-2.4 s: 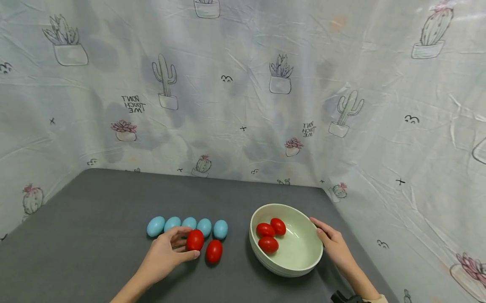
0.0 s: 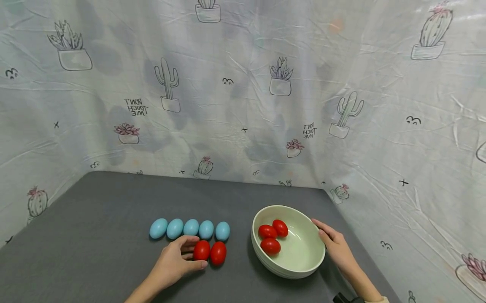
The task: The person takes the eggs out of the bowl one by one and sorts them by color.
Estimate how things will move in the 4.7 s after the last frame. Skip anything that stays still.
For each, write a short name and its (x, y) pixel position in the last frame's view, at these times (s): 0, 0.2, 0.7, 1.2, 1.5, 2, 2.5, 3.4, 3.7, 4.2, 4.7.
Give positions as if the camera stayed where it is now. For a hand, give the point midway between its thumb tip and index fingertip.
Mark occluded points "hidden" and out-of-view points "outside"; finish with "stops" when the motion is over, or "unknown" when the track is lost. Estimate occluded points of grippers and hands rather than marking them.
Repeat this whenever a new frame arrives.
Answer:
red egg: (280, 228) (280, 228) (280, 228) (280, 228) (280, 228) (280, 228) (280, 228) (290, 232) (298, 238) (305, 249) (305, 259)
left hand: (200, 254) (200, 252) (204, 241) (225, 238) (248, 231) (281, 225) (283, 224) (292, 234) (299, 242) (302, 256) (301, 262)

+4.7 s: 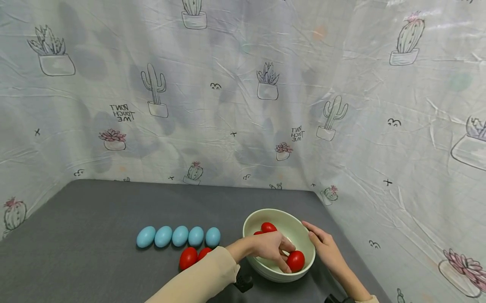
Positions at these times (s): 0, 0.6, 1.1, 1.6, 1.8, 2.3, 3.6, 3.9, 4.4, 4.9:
red egg: (295, 261) (295, 263) (295, 262) (297, 260) (298, 260) (298, 258) (270, 230) (209, 225) (177, 246) (173, 252)
left hand: (292, 264) (291, 266) (291, 265) (293, 262) (294, 261) (295, 258) (267, 231) (208, 226) (174, 245) (170, 253)

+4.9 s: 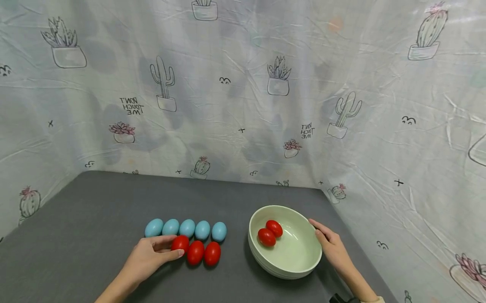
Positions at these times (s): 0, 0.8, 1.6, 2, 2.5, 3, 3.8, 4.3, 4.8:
red egg: (274, 228) (274, 228) (274, 228) (274, 228) (274, 228) (275, 227) (294, 238) (301, 250) (302, 260)
left hand: (177, 246) (177, 253) (232, 227) (271, 224) (281, 223) (281, 224) (291, 240) (295, 251) (299, 264)

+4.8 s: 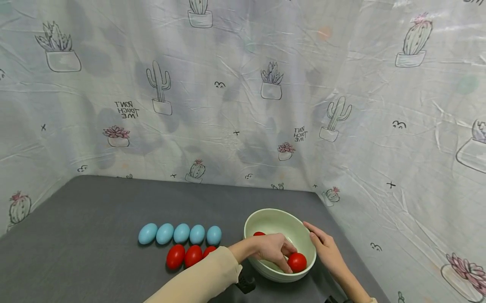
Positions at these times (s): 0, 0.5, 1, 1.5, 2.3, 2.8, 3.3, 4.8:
red egg: (297, 262) (298, 261) (300, 260) (301, 256) (208, 223) (164, 239) (156, 252) (157, 256)
left hand: (294, 266) (297, 266) (298, 265) (299, 259) (206, 226) (161, 239) (154, 255) (255, 237)

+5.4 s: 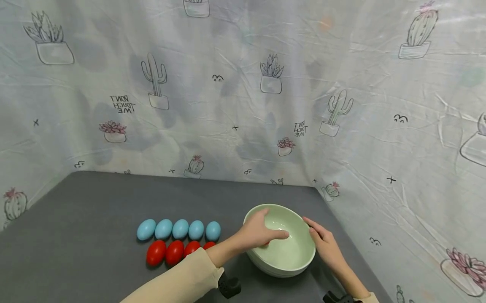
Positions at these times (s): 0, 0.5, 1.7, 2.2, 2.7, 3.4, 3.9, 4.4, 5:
red egg: (262, 239) (263, 241) (287, 263) (288, 262) (288, 262) (251, 219) (166, 219) (132, 232) (136, 250)
left hand: (276, 222) (280, 225) (284, 265) (285, 264) (288, 262) (248, 220) (160, 218) (126, 232) (130, 248)

